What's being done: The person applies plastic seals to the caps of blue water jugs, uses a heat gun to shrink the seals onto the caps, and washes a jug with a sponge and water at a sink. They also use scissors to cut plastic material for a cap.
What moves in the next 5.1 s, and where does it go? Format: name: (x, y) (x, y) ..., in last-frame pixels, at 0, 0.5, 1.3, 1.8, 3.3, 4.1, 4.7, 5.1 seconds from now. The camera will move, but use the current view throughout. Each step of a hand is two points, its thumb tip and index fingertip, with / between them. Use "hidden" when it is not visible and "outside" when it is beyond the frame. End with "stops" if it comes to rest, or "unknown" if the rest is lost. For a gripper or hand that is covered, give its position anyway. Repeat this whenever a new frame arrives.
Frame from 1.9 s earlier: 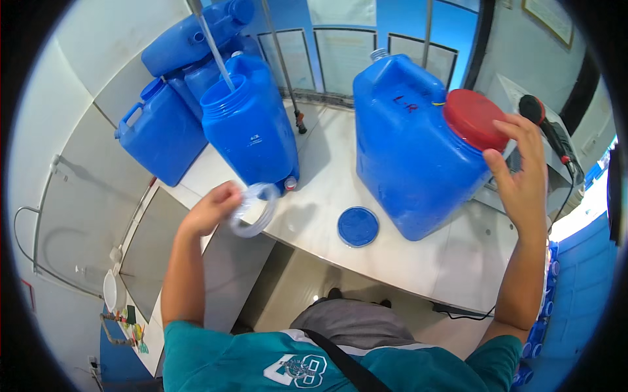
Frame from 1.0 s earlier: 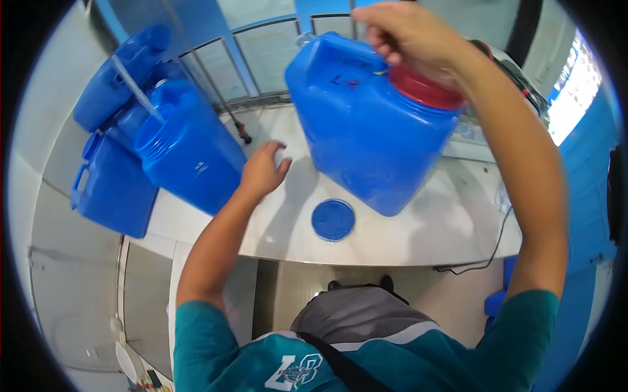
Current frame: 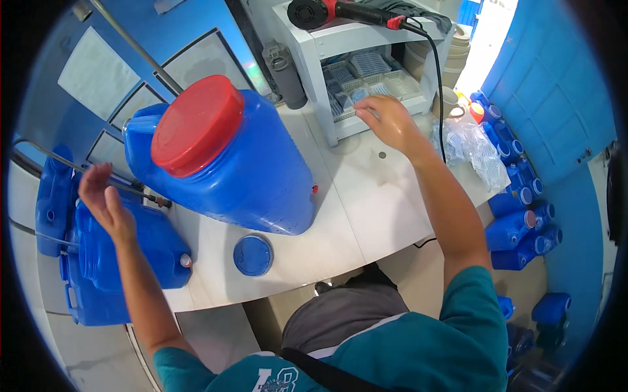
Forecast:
printed plastic shrink seal band: hidden hidden (355, 112) (304, 221) (344, 231) (235, 261) (173, 115) (180, 151)
left hand: (109, 187)/(94, 167) (217, 149)/(206, 85) (177, 237)/(191, 210) (318, 232)/(317, 225) (166, 131)/(147, 123) (200, 319)/(168, 258) (145, 160)/(150, 142) (151, 161)/(142, 105)
right hand: (361, 112)/(360, 107) (325, 102)/(326, 100) (371, 112)/(372, 110) (339, 244)/(341, 218) (302, 234)/(306, 221) (270, 227)/(282, 202) (174, 83)/(213, 84) (227, 132)/(218, 98)

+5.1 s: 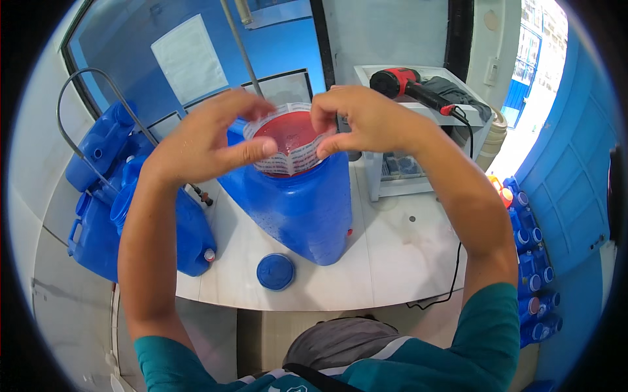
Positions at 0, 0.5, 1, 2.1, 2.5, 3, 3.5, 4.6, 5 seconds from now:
printed plastic shrink seal band: (289, 157) (288, 162) (303, 161) (289, 161) stops
red and black heat gun: (402, 83) (396, 84) (416, 60) (488, 165) (493, 182) (480, 190) (477, 188) (477, 197) (472, 196)
left hand: (271, 152)/(269, 111) (301, 127)/(301, 74) (309, 133)/(316, 88) (269, 179)/(266, 81) (266, 119)/(261, 72) (275, 111)/(280, 100) (298, 100)/(292, 81) (262, 115)/(286, 101) (271, 117)/(296, 109)
right hand: (324, 158)/(325, 133) (405, 100)/(424, 95) (416, 83)/(424, 86) (486, 231)/(478, 190) (487, 250)/(484, 204) (478, 252)/(472, 208) (473, 250)/(467, 209) (473, 254)/(470, 214) (467, 255)/(465, 215)

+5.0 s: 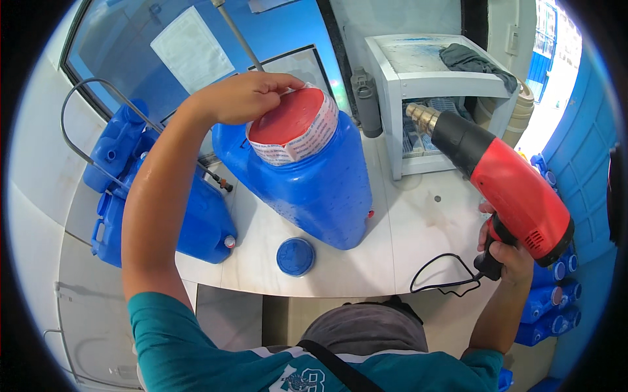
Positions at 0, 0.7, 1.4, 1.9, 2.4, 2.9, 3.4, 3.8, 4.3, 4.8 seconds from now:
printed plastic shrink seal band: (295, 145) (303, 147) (304, 143) (297, 146) (304, 144) (307, 143) (310, 139) (296, 140) (309, 140) (301, 132)
red and black heat gun: (500, 179) (503, 194) (516, 202) (531, 189) (523, 193) (500, 225) (480, 212) (473, 211) (509, 175) (436, 42)
left hand: (272, 98)/(300, 86) (326, 122)/(342, 81) (285, 182)/(298, 80) (276, 186)/(285, 110) (286, 176)/(300, 58) (284, 166)/(328, 96) (297, 160)/(316, 80) (282, 109)/(276, 77) (306, 145)/(293, 109) (290, 123)/(277, 121)
right hand: (493, 248)/(492, 200) (495, 263)/(494, 213) (503, 270)/(509, 216) (517, 257)/(515, 204) (509, 266)/(507, 210) (481, 288)/(485, 246) (469, 272)/(464, 247) (467, 281)/(460, 252) (500, 248)/(496, 197) (452, 70)/(453, 54)

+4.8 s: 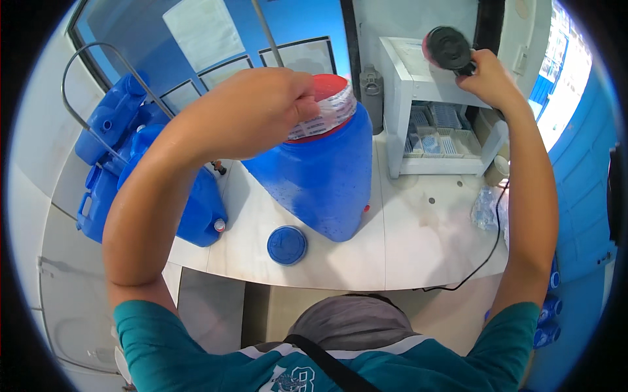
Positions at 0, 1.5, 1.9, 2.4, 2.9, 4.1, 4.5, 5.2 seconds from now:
printed plastic shrink seal band: hidden hidden hidden hidden hidden hidden (425, 156) (430, 253)
red and black heat gun: (449, 51) (428, 62) stops
left hand: (310, 105)/(295, 102) (139, 285)/(142, 286) (234, 180)/(226, 170) (241, 168)/(219, 154) (271, 129)/(281, 67) (226, 164)/(238, 139) (327, 239)/(339, 234) (423, 261)/(418, 255)
right hand: (461, 79)/(464, 65) (399, 199)/(394, 190) (384, 236)/(384, 225) (438, 289)/(441, 280) (413, 148)/(412, 143) (405, 142)/(404, 141) (428, 157)/(428, 154) (431, 267)/(432, 264)

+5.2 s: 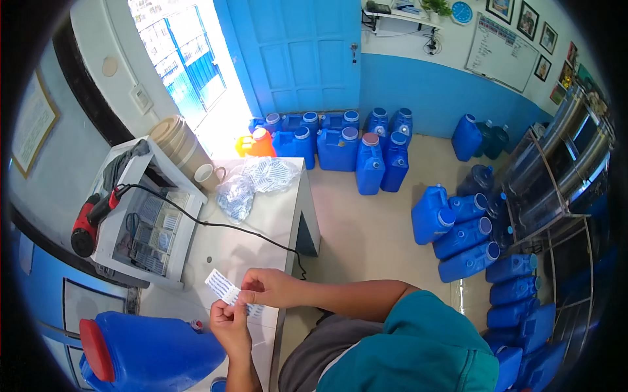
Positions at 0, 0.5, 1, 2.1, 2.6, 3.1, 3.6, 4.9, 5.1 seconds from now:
printed plastic shrink seal band: (232, 293) (215, 313) (158, 369) (99, 355) (104, 368) (104, 360) (108, 358) (119, 359) (117, 357)
left hand: (239, 300)/(233, 303) (217, 320)/(209, 323) outside/(148, 383) (108, 381)/(96, 365) (81, 362)/(53, 323) (97, 357)/(72, 332) (115, 370)/(94, 369) (116, 354)/(84, 368) (119, 358)/(83, 376)
right hand: (242, 298)/(247, 290) (224, 300)/(230, 301) (152, 349)/(145, 326) (107, 338)/(93, 329) (97, 222)/(93, 201) (97, 329)/(80, 319) (114, 343)/(92, 331) (115, 343)/(89, 315) (117, 338)/(85, 308)

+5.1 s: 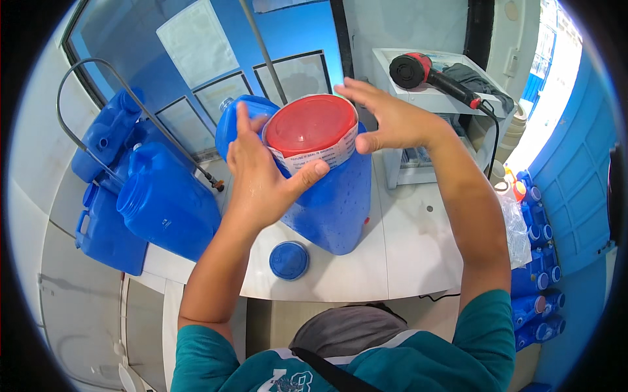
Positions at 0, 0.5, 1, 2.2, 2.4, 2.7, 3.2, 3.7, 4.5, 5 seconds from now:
red and black heat gun: (420, 73) (420, 73) (420, 73) (516, 205) (477, 246) (459, 241) (470, 223) (457, 229) (448, 243) (463, 234)
left hand: (324, 164)/(245, 108) (315, 156)/(250, 100) (246, 174)/(211, 139) (311, 164)/(354, 92) (303, 161)/(349, 99) (301, 159)/(347, 101) (341, 128)/(322, 84) (343, 88)/(336, 78) (317, 82)/(325, 72) (312, 85)/(319, 71)
right hand: (352, 157)/(339, 94) (341, 158)/(330, 103) (427, 73)/(428, 49) (492, 258)/(494, 223) (469, 286)/(469, 262) (455, 287)/(450, 269) (457, 273)/(451, 258) (459, 263)/(450, 259) (454, 269)/(449, 250) (453, 282)/(449, 259)

